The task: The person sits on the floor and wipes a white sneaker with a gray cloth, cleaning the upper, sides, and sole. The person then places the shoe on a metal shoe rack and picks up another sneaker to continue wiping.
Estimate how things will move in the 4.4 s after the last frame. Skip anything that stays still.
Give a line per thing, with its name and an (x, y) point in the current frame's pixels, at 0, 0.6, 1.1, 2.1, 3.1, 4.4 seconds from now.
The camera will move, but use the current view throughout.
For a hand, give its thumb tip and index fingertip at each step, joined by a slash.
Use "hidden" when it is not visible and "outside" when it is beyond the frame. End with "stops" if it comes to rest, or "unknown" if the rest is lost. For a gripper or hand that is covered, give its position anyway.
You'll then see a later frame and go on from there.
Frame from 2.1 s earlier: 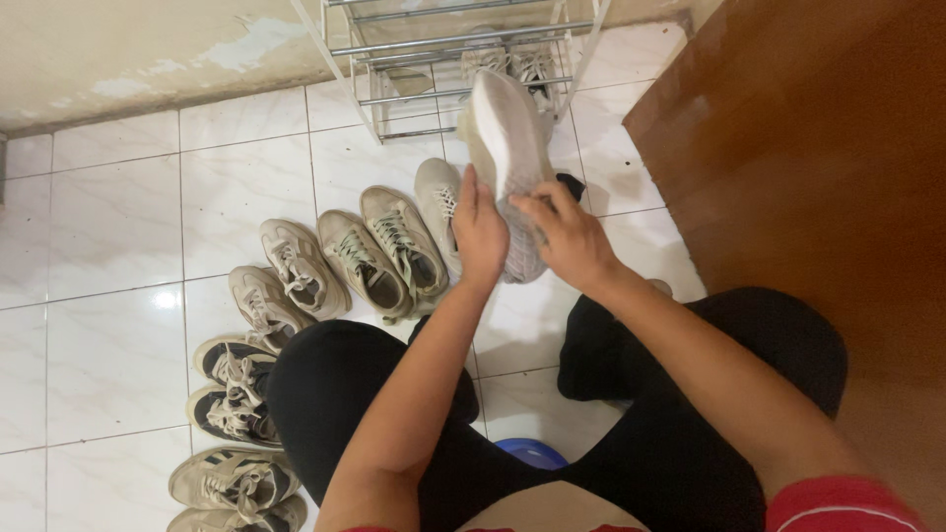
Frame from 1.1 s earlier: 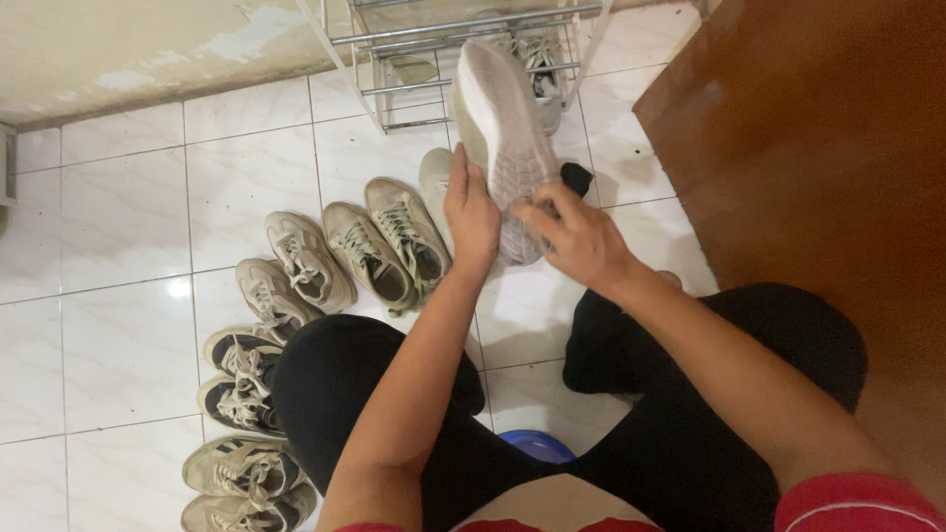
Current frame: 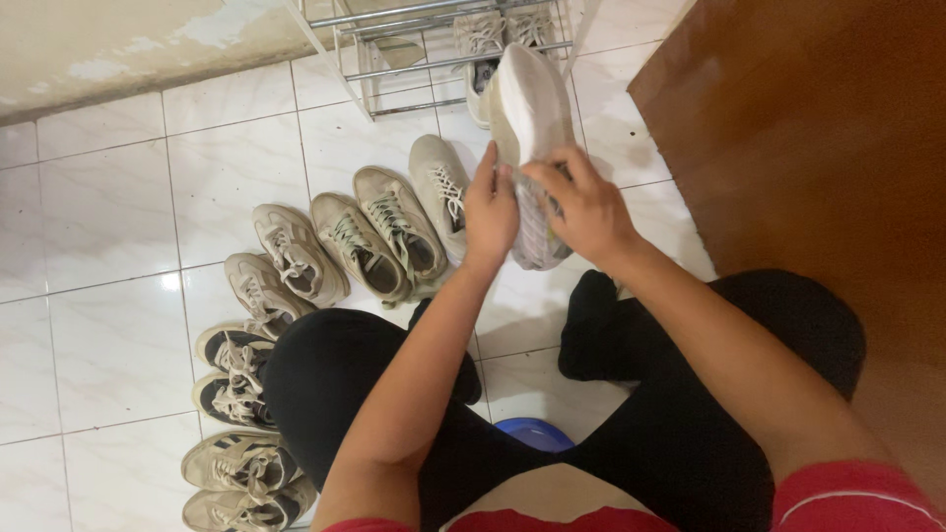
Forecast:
beige sneaker without laces: (531, 152) (508, 137) (481, 135) (473, 140) (460, 145) (529, 166)
gray cloth: (545, 195) (553, 196) (522, 224) (528, 226) (513, 230) (531, 177)
left hand: (504, 168)/(492, 142) (470, 155)/(465, 134) (473, 143)/(446, 139) (456, 148)/(450, 138) (444, 148)/(442, 135) (504, 171)/(489, 153)
right hand: (545, 201)/(527, 168) (543, 187)/(536, 155) (544, 238)/(514, 206) (531, 228)/(526, 196) (527, 243)/(521, 200) (537, 193)/(541, 151)

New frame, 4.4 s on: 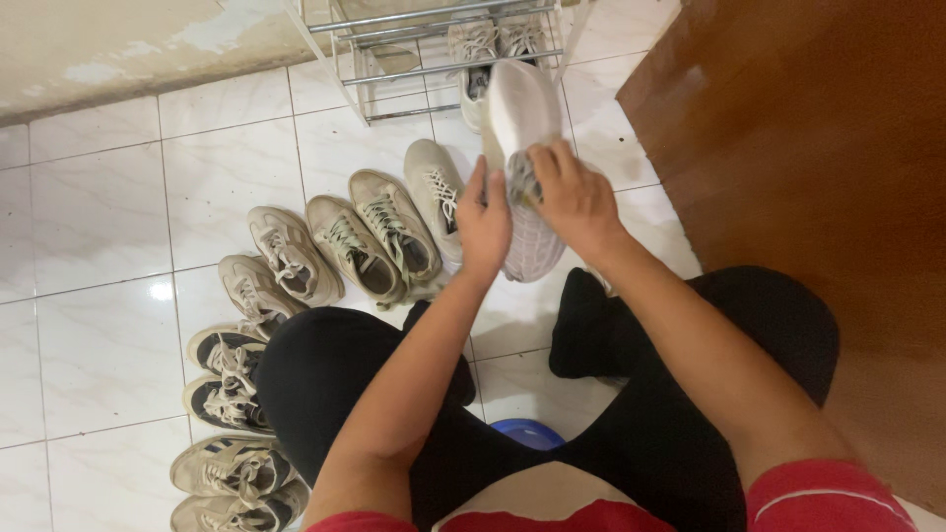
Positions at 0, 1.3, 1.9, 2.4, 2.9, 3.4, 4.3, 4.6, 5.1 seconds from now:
beige sneaker without laces: (522, 167) (539, 170) (467, 146) (532, 169) (478, 148) (500, 163) (496, 196) (493, 208) (494, 191)
gray cloth: (523, 177) (551, 168) (529, 257) (567, 167) (558, 248) (586, 220) stops
left hand: (497, 171)/(482, 154) (507, 169)/(496, 150) (447, 151)/(417, 139) (502, 175)/(483, 155) (468, 171)/(432, 151) (469, 228)/(479, 183) (469, 259)/(486, 215) (459, 260)/(482, 218) (499, 240)/(455, 216)
right hand: (529, 193)/(533, 152) (529, 183)/(537, 140) (522, 268)/(499, 262) (542, 192)/(537, 157) (547, 261)/(524, 243) (578, 236)/(574, 210) (542, 234)/(557, 183) (534, 266)/(549, 220) (524, 240)/(537, 235)

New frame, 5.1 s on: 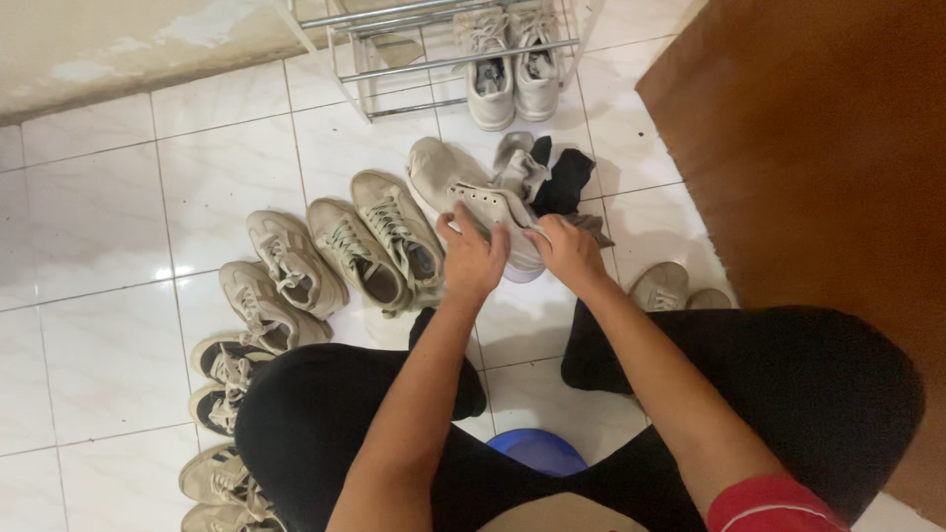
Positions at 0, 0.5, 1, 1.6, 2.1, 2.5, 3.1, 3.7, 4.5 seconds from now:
beige sneaker without laces: (479, 210) (470, 157) (485, 161) (495, 119) (476, 106) (402, 91) stops
beige sneaker with white laces: (426, 182) (426, 182) (426, 182) (426, 182) (426, 182) (426, 182) (476, 244) (473, 223) (470, 242)
gray cloth: (587, 232) (587, 232) (587, 232) (587, 232) (587, 232) (587, 232) (587, 232) (587, 232) (549, 239)
left hand: (502, 233)/(455, 209) (496, 210)/(465, 189) (488, 200)/(472, 179) (520, 200)/(490, 173) (489, 201)/(472, 164) (480, 231)/(457, 212) (474, 245)/(456, 255) (499, 229)/(507, 233) (470, 257)/(457, 269)
right hand: (528, 233)/(542, 226) (504, 238)/(522, 213) (502, 244)/(519, 202) (519, 205)/(530, 173) (502, 206)/(503, 170) (490, 239)/(509, 205) (485, 254)/(504, 236) (502, 219)/(501, 224) (557, 292)/(556, 257)

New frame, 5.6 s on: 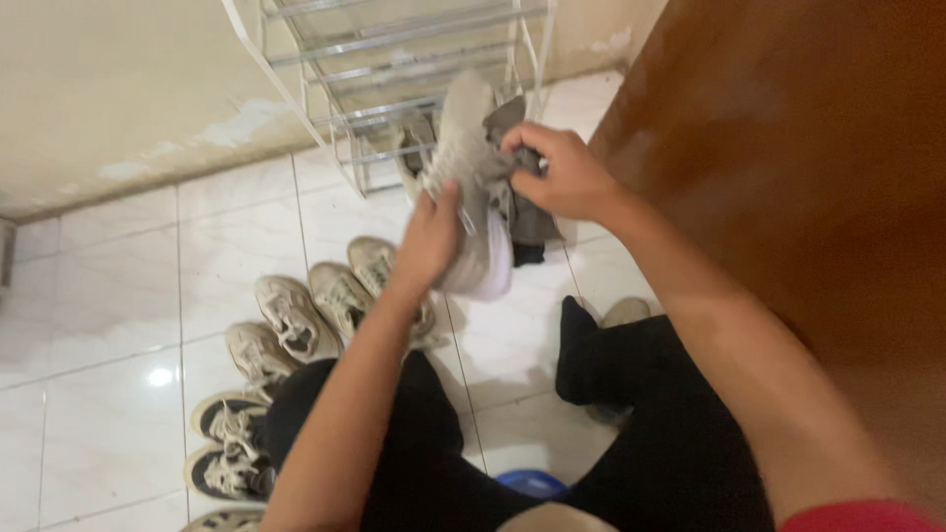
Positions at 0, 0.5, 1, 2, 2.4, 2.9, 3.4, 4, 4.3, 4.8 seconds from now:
beige sneaker with white laces: (471, 185) hidden hidden hidden hidden (425, 211) (381, 217) (411, 225) (446, 240) (438, 239)
gray cloth: (520, 170) (473, 126) (411, 213) (540, 57) (449, 210) (558, 62) (482, 209) (481, 191) (485, 191) (489, 177)
left hand: (447, 186)/(447, 206) (494, 190)/(510, 199) (458, 177)/(479, 177) (527, 171)/(522, 175) (469, 143)/(485, 144) (534, 171)/(532, 175) (488, 157)/(505, 157) (502, 156)/(513, 174) (503, 160)/(513, 182) (511, 167)/(521, 188)
right hand: (519, 175)/(509, 154) (513, 156)/(509, 114) (490, 207)/(486, 163) (566, 75)/(569, 22) (504, 178)/(501, 121) (576, 69)/(593, 8) (525, 175)/(531, 122) (531, 172)/(535, 119) (531, 168)/(530, 128) (537, 173)/(535, 126)

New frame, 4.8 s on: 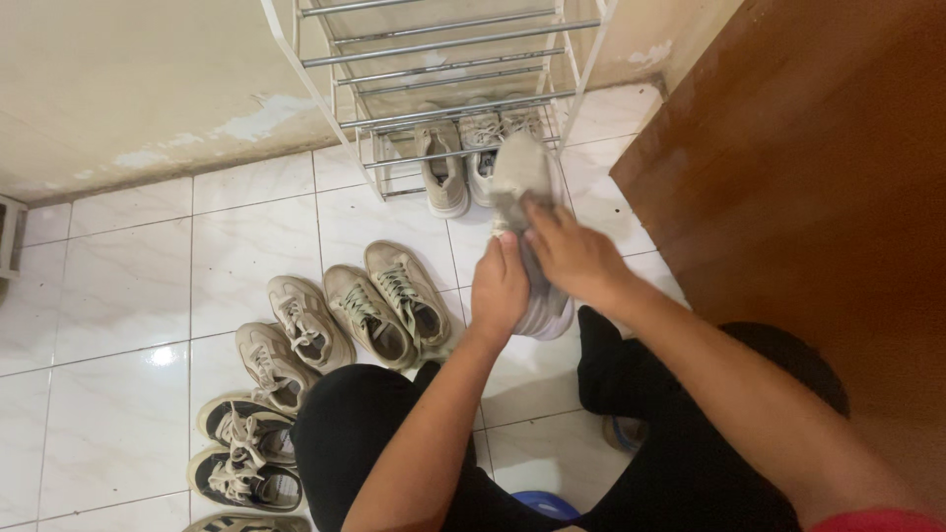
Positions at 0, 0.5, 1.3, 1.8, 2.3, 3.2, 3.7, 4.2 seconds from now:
beige sneaker with white laces: (529, 233) (543, 238) (532, 243) (540, 242) (516, 227) (526, 227) (517, 219) (550, 237)
gray cloth: (520, 222) (556, 181) (531, 209) (556, 185) (521, 254) (511, 216) (512, 238) (566, 160)
left hand: (509, 231)/(516, 250) (526, 239)/(531, 256) (503, 232)/(515, 247) (523, 234)/(529, 253) (486, 224)/(505, 224) (495, 226)/(512, 242) (495, 225)/(512, 241) (535, 242)/(541, 255)
right hand: (531, 237)/(528, 198) (560, 193)/(560, 153) (534, 222)/(535, 185) (557, 192)/(555, 156) (524, 244)/(520, 225) (525, 232)/(520, 195) (521, 252)/(522, 211) (569, 180)/(581, 138)

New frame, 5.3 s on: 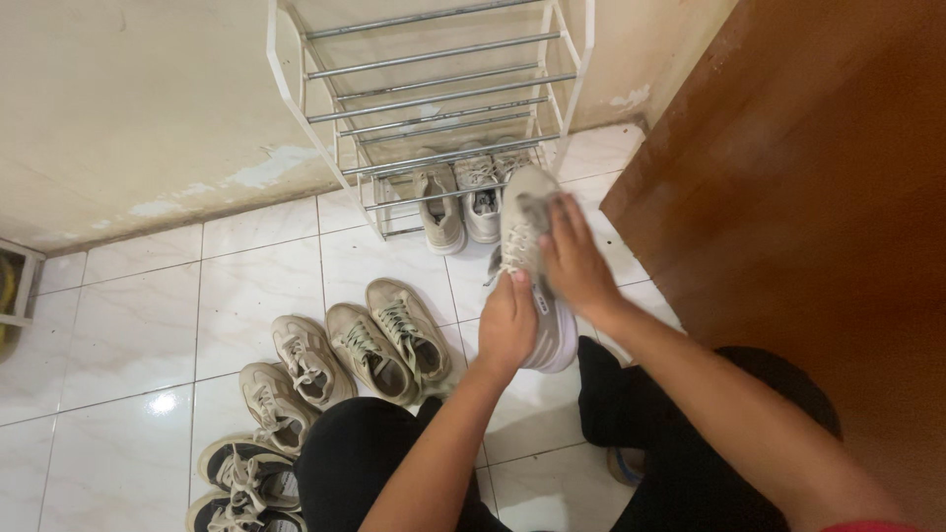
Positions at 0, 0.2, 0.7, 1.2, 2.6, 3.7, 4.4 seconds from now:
beige sneaker with white laces: (534, 269) (500, 248) (545, 270) (521, 262) (513, 254) (515, 255) (505, 246)
gray cloth: (541, 217) (508, 281) (556, 195) (509, 247) (507, 254) (509, 246) (507, 279)
left hand: (518, 273)/(527, 282) (486, 259)/(500, 269) (533, 278)/(535, 291) (507, 264)/(513, 275) (505, 263)/(506, 273) (480, 259)/(504, 262) (483, 251)/(498, 257)
right hand: (543, 238)/(553, 201) (514, 286)/(513, 245) (559, 213)/(565, 173) (522, 266)/(515, 229) (520, 274)/(521, 240) (517, 263)/(525, 220) (513, 291)/(514, 240)

